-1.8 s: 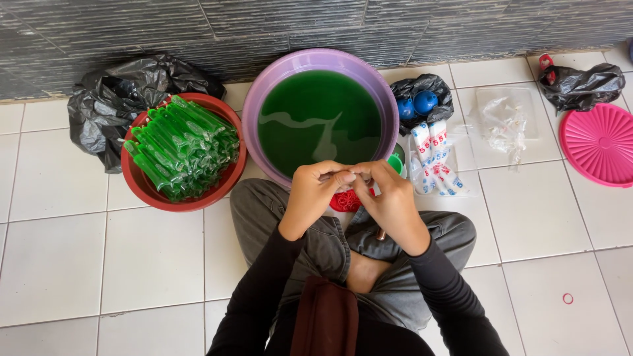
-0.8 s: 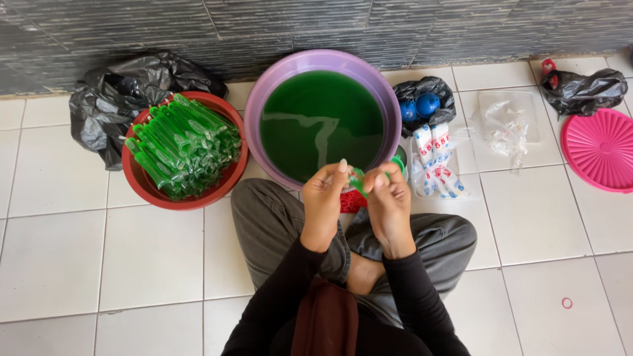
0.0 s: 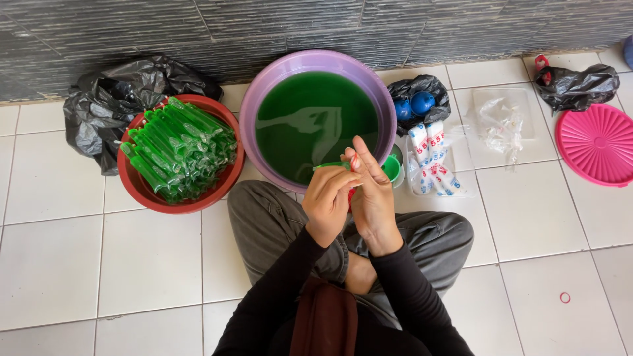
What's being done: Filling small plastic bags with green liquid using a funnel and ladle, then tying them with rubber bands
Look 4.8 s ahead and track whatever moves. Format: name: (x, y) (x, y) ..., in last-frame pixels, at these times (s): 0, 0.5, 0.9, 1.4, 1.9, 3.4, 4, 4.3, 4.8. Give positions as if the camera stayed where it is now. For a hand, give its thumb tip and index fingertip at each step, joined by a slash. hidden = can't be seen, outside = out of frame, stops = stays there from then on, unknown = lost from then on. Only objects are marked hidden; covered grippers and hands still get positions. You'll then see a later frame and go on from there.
plastic tube bag of green liquid: (336, 166) (346, 184) (352, 186) (329, 185) (258, 175) hidden hidden hidden hidden
red rubber band: (355, 163) (361, 167) (350, 171) (325, 168) (241, 151) hidden hidden hidden hidden
left hand: (356, 172)/(362, 176) (353, 174)/(357, 174) (345, 175)/(325, 160) (312, 167)/(300, 157) (271, 178)/(263, 170) (293, 181)/(296, 168) (418, 199)/(418, 188) (436, 188)/(438, 177) (437, 173)/(437, 176)
right hand: (352, 161)/(357, 141) (359, 163)/(353, 144) (349, 176)/(357, 159) (334, 206)/(329, 171) (273, 203)/(268, 180) (321, 194)/(318, 189) (443, 185)/(446, 178) (447, 161)/(453, 153) (453, 156)/(458, 157)

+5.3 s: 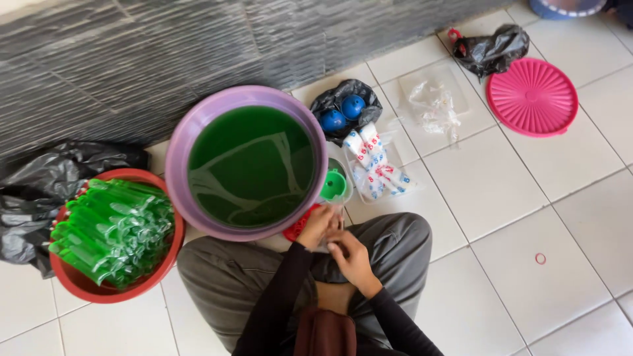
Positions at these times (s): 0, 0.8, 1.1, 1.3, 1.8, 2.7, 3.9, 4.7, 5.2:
narrow clear plastic bag: (334, 223) (295, 232) (276, 214) (257, 213) (232, 252) (239, 258) hidden hidden hidden
green plastic funnel: (331, 185) (336, 183) (338, 190) (306, 183) (256, 215) (250, 217) (273, 244) (246, 244) (236, 241)
metal ladle with wooden handle: (340, 214) (340, 214) (340, 214) (340, 214) (340, 214) (340, 214) hidden (339, 217) (360, 224)
left hand: (334, 205)/(340, 208) (291, 230)/(298, 231) (276, 218)/(278, 212) (256, 219)/(260, 211) (228, 254)/(233, 239) (234, 248)/(242, 231) (266, 259)/(248, 229) (246, 256)/(226, 232) (238, 253)/(215, 233)
right hand: (327, 240)/(328, 241) (334, 196)/(338, 194) (347, 201)/(349, 203) (323, 200)/(321, 201) (277, 244)/(277, 241) (263, 237)/(267, 238) (275, 276)/(273, 262) (328, 241)/(343, 229) (350, 247)/(362, 239)

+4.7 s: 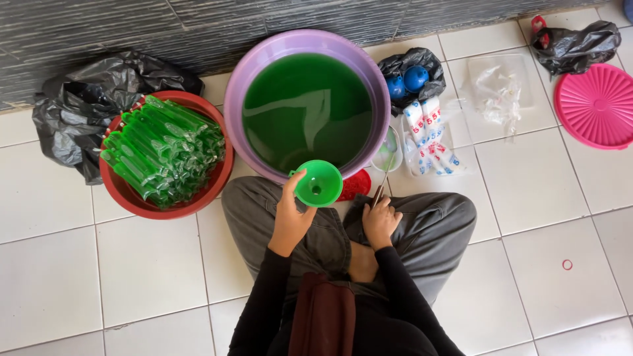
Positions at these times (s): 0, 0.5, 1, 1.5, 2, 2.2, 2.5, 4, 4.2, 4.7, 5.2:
narrow clear plastic bag: hidden hidden (303, 197) (301, 196) (322, 180) (323, 177) (317, 176) (325, 176) (329, 173) stops
green plastic funnel: (318, 184) (306, 180) (294, 175) (292, 171) (318, 143) (315, 139) (312, 138) (327, 136) (333, 133) (332, 127) (331, 125)
metal ladle with wooden handle: (382, 186) (407, 194) (358, 144) (356, 161) (365, 148) (360, 154) (375, 143) (391, 144) (392, 147) (394, 144) (391, 140)
left hand: (315, 196)/(302, 168) (306, 192)/(289, 167) (295, 189)/(278, 164) (295, 190)/(273, 161) (324, 161)/(297, 133) (320, 155)/(291, 125) (316, 155)/(291, 123) (330, 155)/(307, 120) (336, 151)/(313, 116) (337, 145)/(314, 110) (332, 140)/(309, 103)
right hand: (367, 206)/(384, 198) (394, 214)/(408, 210) (376, 179)/(381, 171) (387, 168)/(382, 167) (416, 175)/(404, 161) (396, 201)/(394, 172) (394, 191)/(401, 171) (431, 160)/(413, 149) (433, 166)/(413, 151) (435, 167)/(414, 150) (431, 165)/(418, 148)

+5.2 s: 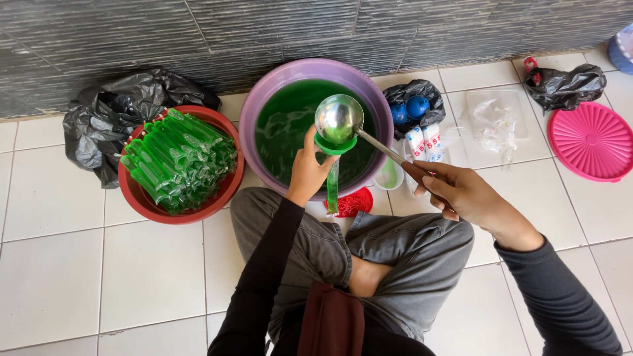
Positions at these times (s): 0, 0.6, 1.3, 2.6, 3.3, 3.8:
narrow clear plastic bag: (332, 187) (332, 186) (331, 186) (335, 191) (354, 190) (368, 190)
green plastic funnel: (335, 142) (334, 141) (332, 140) (340, 154) (377, 176) (387, 170)
metal ladle with wooden handle: (389, 153) (388, 151) (382, 149) (378, 159) (402, 186) (402, 186)
left hand: (336, 157)/(316, 122) (337, 156)/(316, 120) (336, 155)/(314, 121) (340, 169)/(325, 132) (372, 181)/(356, 143) (370, 181)/(362, 150)
right hand: (426, 181)/(415, 166) (424, 181)/(414, 164) (422, 183)/(414, 164) (382, 203)/(388, 186) (397, 211)/(407, 204) (400, 182)/(398, 187)

